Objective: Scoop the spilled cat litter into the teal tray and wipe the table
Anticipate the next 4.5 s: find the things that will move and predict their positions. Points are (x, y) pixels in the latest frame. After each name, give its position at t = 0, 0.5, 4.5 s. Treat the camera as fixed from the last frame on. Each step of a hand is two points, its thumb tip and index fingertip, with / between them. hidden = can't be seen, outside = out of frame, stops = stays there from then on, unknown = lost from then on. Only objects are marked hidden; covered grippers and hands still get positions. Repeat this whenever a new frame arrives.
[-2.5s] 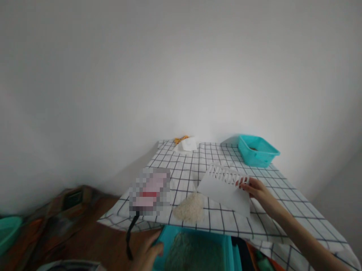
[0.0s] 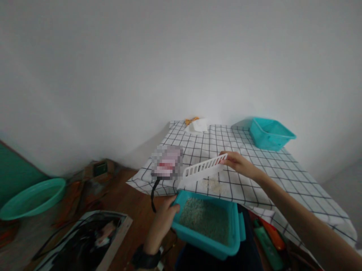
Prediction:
white slotted plastic scraper: (203, 171) (227, 158) (228, 159)
right hand: (218, 162)/(217, 167) (243, 159)/(240, 161) (245, 159)/(241, 164)

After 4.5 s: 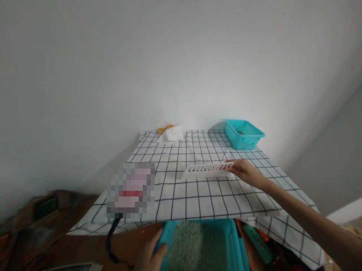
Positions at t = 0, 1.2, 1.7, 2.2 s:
white slotted plastic scraper: (207, 170) (184, 143) (173, 143) (192, 169)
right hand: (224, 168)/(221, 172) (196, 146)/(190, 146) (182, 142)/(180, 145) (207, 161)/(206, 166)

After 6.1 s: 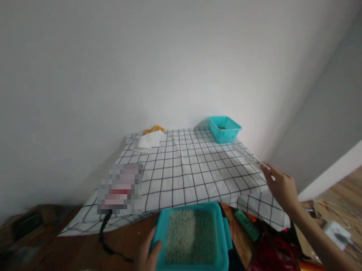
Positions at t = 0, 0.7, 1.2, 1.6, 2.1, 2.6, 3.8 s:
white slotted plastic scraper: (251, 159) (188, 253) (266, 165) (243, 184) (262, 162) (192, 193) (183, 164)
teal litter tray with side latches: (191, 238) (190, 219) (198, 234) (215, 231) (211, 235) (202, 238) (196, 217)
left hand: (156, 237)/(158, 226) (159, 238)/(162, 229) (169, 229)/(172, 215) (186, 220)/(187, 204) (180, 224)/(182, 207) (163, 241)/(168, 218) (122, 183)/(120, 169)
right hand: (261, 170)/(257, 165) (226, 267)/(206, 244) (278, 170)/(277, 172) (260, 193)/(250, 188) (279, 175)/(275, 174) (219, 202)/(205, 196) (194, 162)/(191, 164)

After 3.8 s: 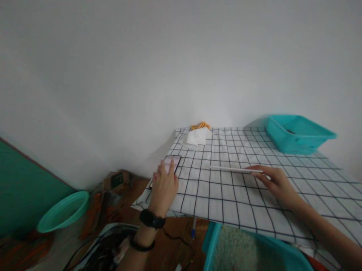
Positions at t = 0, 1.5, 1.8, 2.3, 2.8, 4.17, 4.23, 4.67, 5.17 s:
white slotted plastic scraper: (236, 170) hidden (251, 131) (235, 162) hidden (223, 143) (224, 141) (206, 138) (243, 179)
white paper tissue: (198, 136) (198, 136) (198, 136) (198, 136) (195, 136) (172, 125) (173, 124) (174, 124) (196, 132)
left hand: (174, 174)/(173, 160) (214, 197)/(219, 177) (214, 197)/(218, 176) (213, 190)/(213, 174) (205, 146)/(201, 137) (172, 132)/(172, 124) (172, 132)/(172, 124) (171, 132)/(172, 125) (187, 133)/(192, 129)

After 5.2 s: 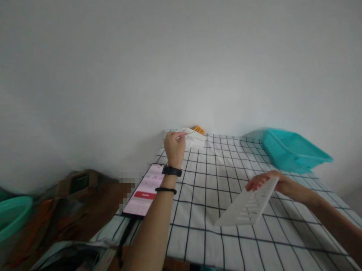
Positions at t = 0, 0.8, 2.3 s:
white slotted plastic scraper: (248, 205) (289, 169) (201, 150)
white paper tissue: (191, 139) (195, 137) (178, 131)
right hand: (263, 185)/(255, 193) (307, 182)/(303, 182) (210, 153)/(209, 157)

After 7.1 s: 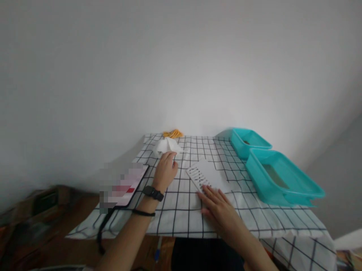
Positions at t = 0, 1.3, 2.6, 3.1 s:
white slotted plastic scraper: (207, 178) (217, 192) (228, 175) (230, 179)
white paper tissue: (167, 148) (168, 152) (158, 150) (157, 149)
left hand: (174, 161)/(179, 154) (180, 166)/(183, 161) (167, 165)/(167, 161) (165, 164)/(162, 162)
right hand: (206, 208)/(198, 194) (226, 230)/(209, 211) (231, 198)/(224, 189) (232, 198)/(225, 190)

